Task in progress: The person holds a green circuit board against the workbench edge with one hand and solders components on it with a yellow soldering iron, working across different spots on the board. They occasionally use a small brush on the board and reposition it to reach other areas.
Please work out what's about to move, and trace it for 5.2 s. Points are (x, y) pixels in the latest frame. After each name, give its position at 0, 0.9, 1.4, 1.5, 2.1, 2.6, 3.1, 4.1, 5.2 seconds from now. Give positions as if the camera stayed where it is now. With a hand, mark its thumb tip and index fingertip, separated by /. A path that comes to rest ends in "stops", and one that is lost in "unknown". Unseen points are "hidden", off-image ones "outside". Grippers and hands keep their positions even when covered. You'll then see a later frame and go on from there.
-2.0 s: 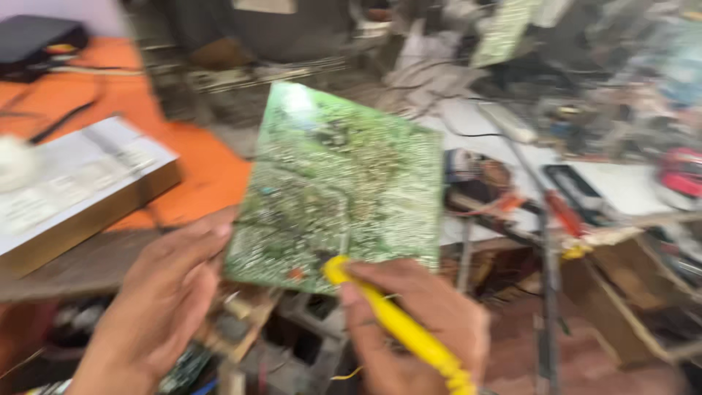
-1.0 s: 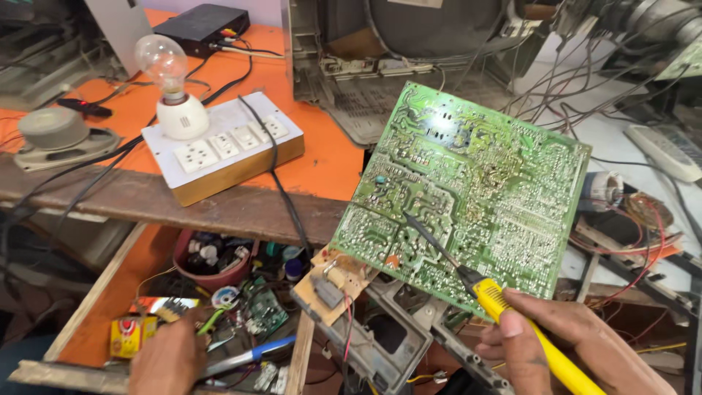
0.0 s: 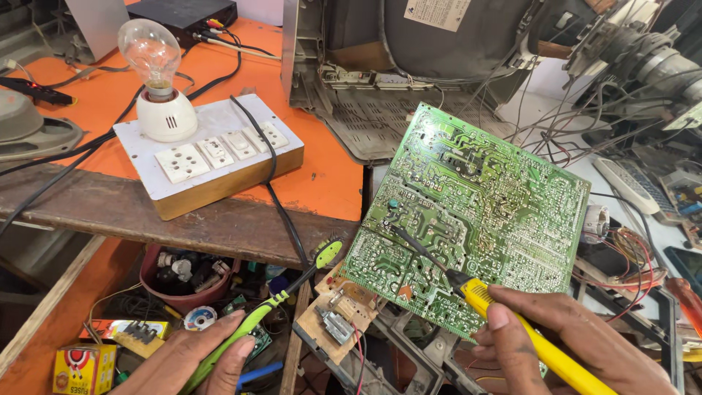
yellow soldering iron: (488, 305) (484, 298) (481, 302) (478, 302) (488, 300) (530, 294) (536, 297) (491, 304) (515, 296)
green and black toothbrush: (261, 313) (324, 280) (342, 267) (342, 265) (347, 283) (347, 290) (339, 301) (314, 290) (351, 287)
left hand: (242, 341)/(231, 313) (307, 308)/(303, 273) (330, 300)/(328, 257) (330, 300)/(328, 257) (326, 326)/(335, 277) (322, 330)/(331, 284) (322, 324)/(331, 280) (292, 328)/(292, 292) (335, 323)/(337, 285)
right hand: (499, 311)/(497, 293) (481, 297)/(486, 276) (480, 304)/(488, 284) (478, 308)/(483, 286) (503, 316)/(507, 299) (559, 325)/(561, 310) (566, 309)/(564, 297) (506, 306)/(501, 294) (532, 302)/(527, 284)

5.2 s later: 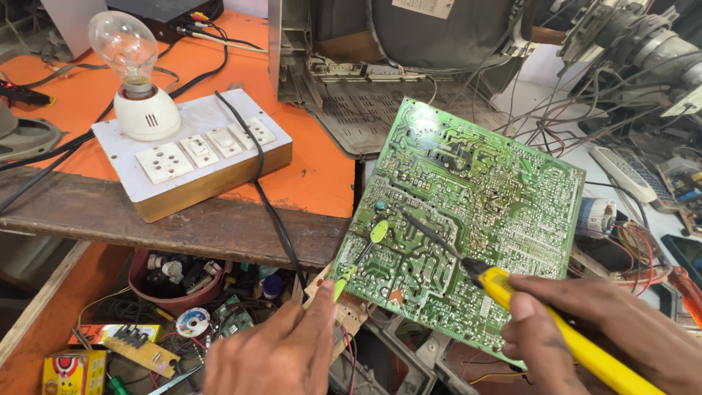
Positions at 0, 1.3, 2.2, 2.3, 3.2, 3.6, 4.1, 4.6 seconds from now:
yellow soldering iron: (505, 291) (485, 296) (516, 239) (515, 236) (501, 206) (498, 203) (502, 204) (504, 206)
green and black toothbrush: (339, 285) (310, 293) (309, 295) (309, 294) (304, 293) (300, 288) (318, 263) (325, 262)
left hand: (323, 322)/(325, 284) (293, 329)/(293, 287) (294, 327)/(294, 287) (295, 328)/(294, 290) (289, 322)/(288, 288) (286, 316)/(284, 281) (309, 288)/(306, 253) (312, 288)/(316, 254)
right hand: (522, 298)/(517, 278) (505, 297)/(498, 281) (525, 236)/(512, 219) (522, 231)/(510, 210) (507, 209)/(496, 186) (499, 212)/(486, 187) (502, 211)/(490, 191) (510, 208)/(496, 188)

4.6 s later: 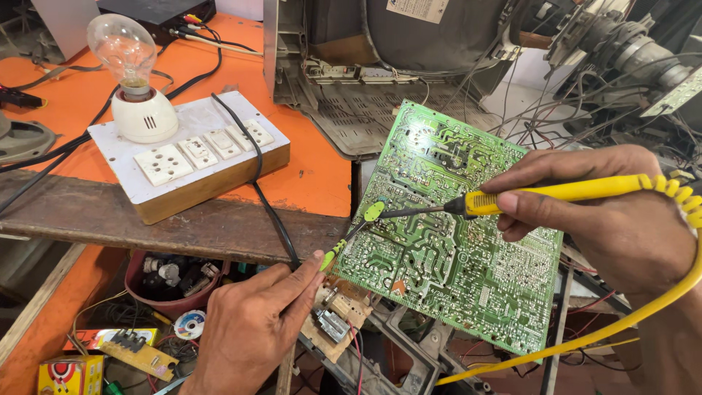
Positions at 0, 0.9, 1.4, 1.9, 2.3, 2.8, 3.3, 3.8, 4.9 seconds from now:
yellow soldering iron: (500, 201) (564, 199) (515, 198) (500, 202) (498, 200) (498, 200) (501, 199) (535, 199) (513, 207)
green and black toothbrush: (328, 259) (282, 271) (278, 266) (288, 274) (291, 274) (312, 266) (320, 256) (313, 246) (266, 257)
left hand: (316, 285)/(319, 251) (284, 291)/(284, 255) (266, 294)/(258, 263) (275, 302)/(270, 270) (280, 303)/(275, 270) (299, 291)/(297, 257) (308, 281)/(311, 250) (296, 278)/(303, 248) (257, 280)/(250, 246)
right hand: (506, 203)/(492, 184) (599, 195)/(576, 181) (528, 195)/(512, 179) (509, 200)/(497, 183) (505, 202)/(493, 183) (502, 201)/(490, 180) (508, 199)/(494, 181) (552, 188)/(534, 177) (525, 202)/(506, 189)

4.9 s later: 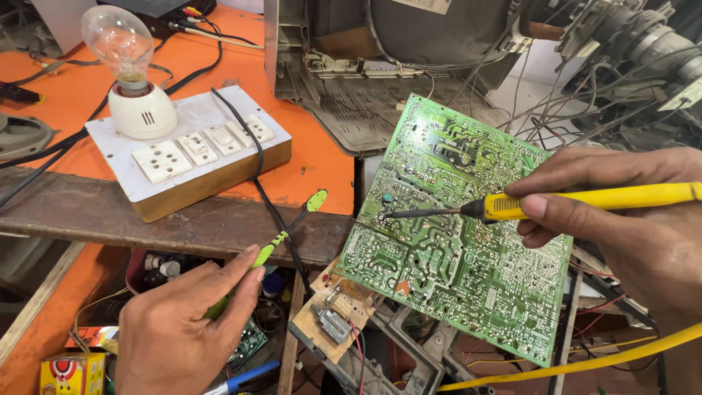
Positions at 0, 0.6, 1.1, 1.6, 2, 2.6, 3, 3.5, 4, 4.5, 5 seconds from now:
yellow soldering iron: (519, 204) (510, 198) (505, 196) (504, 197) (506, 197) (508, 197) (541, 184) (560, 191) (508, 198) (503, 191) (499, 187)
green and black toothbrush: (263, 255) (273, 260) (281, 259) (295, 260) (313, 259) (329, 258) (334, 266) (306, 289) (305, 279) stops
left hand: (254, 278)/(247, 243) (262, 282)/(257, 248) (272, 282)/(265, 248) (285, 283)/(280, 248) (304, 279)/(302, 248) (318, 278)/(316, 250) (322, 294)/(325, 257) (299, 306)/(297, 274) (293, 303)/(294, 267) (294, 304)/(293, 272) (290, 303)/(288, 270)
right hand: (531, 200)/(512, 186) (516, 197)/(502, 182) (515, 202)/(501, 189) (512, 203)/(500, 190) (513, 198)/(507, 183) (514, 200)/(506, 183) (560, 176)/(543, 167) (584, 185)/(564, 169) (514, 199)/(503, 182) (506, 192)/(494, 177) (504, 194)/(495, 173)

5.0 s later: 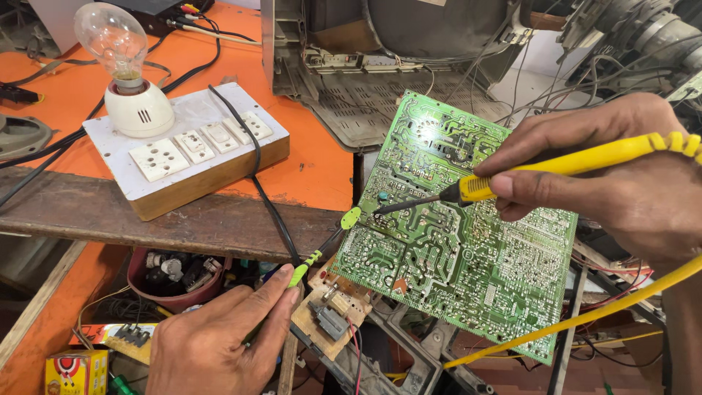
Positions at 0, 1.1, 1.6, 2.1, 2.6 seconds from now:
yellow soldering iron: (494, 182) (499, 176) (498, 172) (541, 146) (595, 160)
green and black toothbrush: (298, 273) (299, 274) (308, 267) (311, 252) (274, 240)
left hand: (285, 300)/(283, 267) (284, 302)/(281, 269) (298, 290)/(294, 257) (296, 272)/(309, 241) (254, 258)/(263, 230)
right hand: (499, 189)/(490, 168) (510, 181)/(493, 162) (508, 174)/(493, 156) (569, 137)/(550, 126) (643, 151)/(621, 141)

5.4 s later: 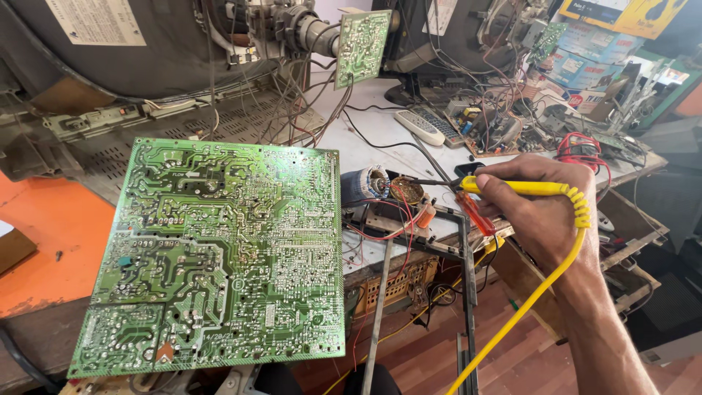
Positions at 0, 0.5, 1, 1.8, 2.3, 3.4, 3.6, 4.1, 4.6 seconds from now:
yellow soldering iron: (478, 184) (477, 183) (427, 243) (262, 223) (247, 212) (245, 207) (243, 209) (263, 193) (313, 178)
green and black toothbrush: hidden hidden (56, 394) (54, 392) (53, 387) (56, 371) (68, 368) (91, 353) outside
right hand: (484, 180)/(481, 172) (489, 179)/(486, 168) (437, 242)/(423, 216) (264, 223)/(257, 205) (252, 214)/(241, 200) (250, 207)/(242, 194) (247, 208)/(237, 196) (268, 183)/(261, 173) (327, 160)/(324, 155)

